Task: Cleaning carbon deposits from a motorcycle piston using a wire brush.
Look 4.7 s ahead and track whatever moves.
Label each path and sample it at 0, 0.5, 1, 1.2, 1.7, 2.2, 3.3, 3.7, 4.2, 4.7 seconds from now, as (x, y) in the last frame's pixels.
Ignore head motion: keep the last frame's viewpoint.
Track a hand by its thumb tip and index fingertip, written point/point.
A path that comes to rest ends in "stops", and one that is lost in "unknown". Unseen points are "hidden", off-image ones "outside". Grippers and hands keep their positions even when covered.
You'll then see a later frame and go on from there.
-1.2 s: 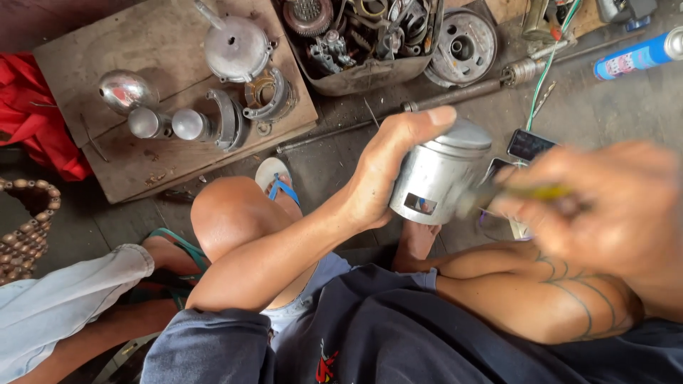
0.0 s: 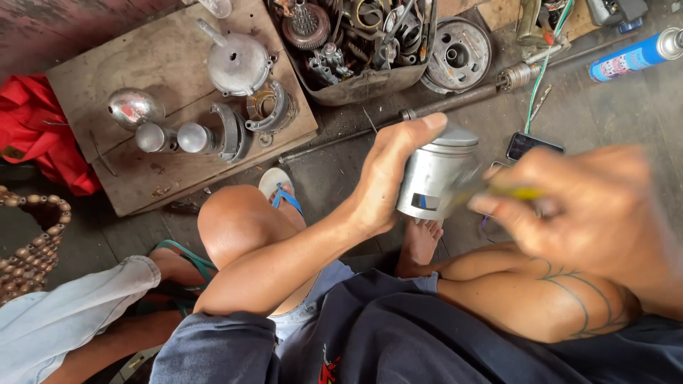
silver piston with rectangular port: (438, 173) (426, 170) (427, 177) (424, 177) (419, 181) (417, 178) (430, 169) (437, 168) (424, 157) (414, 161)
yellow-handled wire brush: (502, 194) (477, 210) (476, 218) (476, 219) (487, 208) (511, 167) (586, 156) (494, 198) (481, 196) (487, 192)
left hand: (436, 120)/(445, 161) (424, 116)/(455, 159) (426, 121)/(454, 170) (418, 120)/(456, 165) (412, 118)/(462, 165) (408, 114)/(463, 154) (422, 114)/(438, 140) (441, 114)/(462, 142) (420, 105)/(442, 136) (412, 101)/(450, 145)
right hand: (477, 196)/(499, 191) (458, 222)/(481, 211) (460, 230)/(482, 214) (459, 234)/(482, 216) (468, 221)/(485, 202) (492, 170)/(508, 160) (572, 161)/(589, 146) (475, 206)/(497, 186) (467, 209)/(483, 189) (470, 206)/(486, 185)

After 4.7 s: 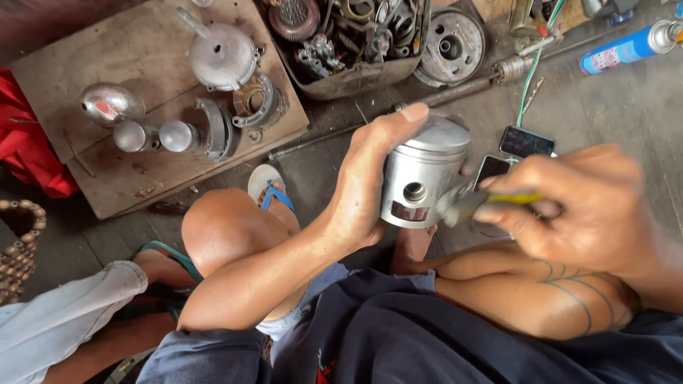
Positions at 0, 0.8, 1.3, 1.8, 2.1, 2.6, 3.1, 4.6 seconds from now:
silver piston with rectangular port: (424, 172) (450, 185) (434, 209) (443, 197) (450, 199) (440, 206) (448, 208) (460, 198)
yellow-handled wire brush: (494, 198) (601, 187) (538, 197) (529, 192) (537, 195) (538, 189) (566, 174) (533, 204)
left hand: (422, 107)/(461, 154) (501, 236)/(489, 161) (418, 150)/(445, 191) (426, 139)/(461, 174) (433, 144)/(470, 171) (425, 149)/(471, 174) (426, 122)/(474, 151) (460, 155)/(472, 176)
right hand: (476, 213)/(492, 192) (581, 196)/(588, 171) (513, 201)/(533, 194) (514, 194)/(527, 188) (521, 198)/(535, 191) (519, 191)/(537, 189) (551, 173)/(564, 177) (517, 211)/(534, 203)

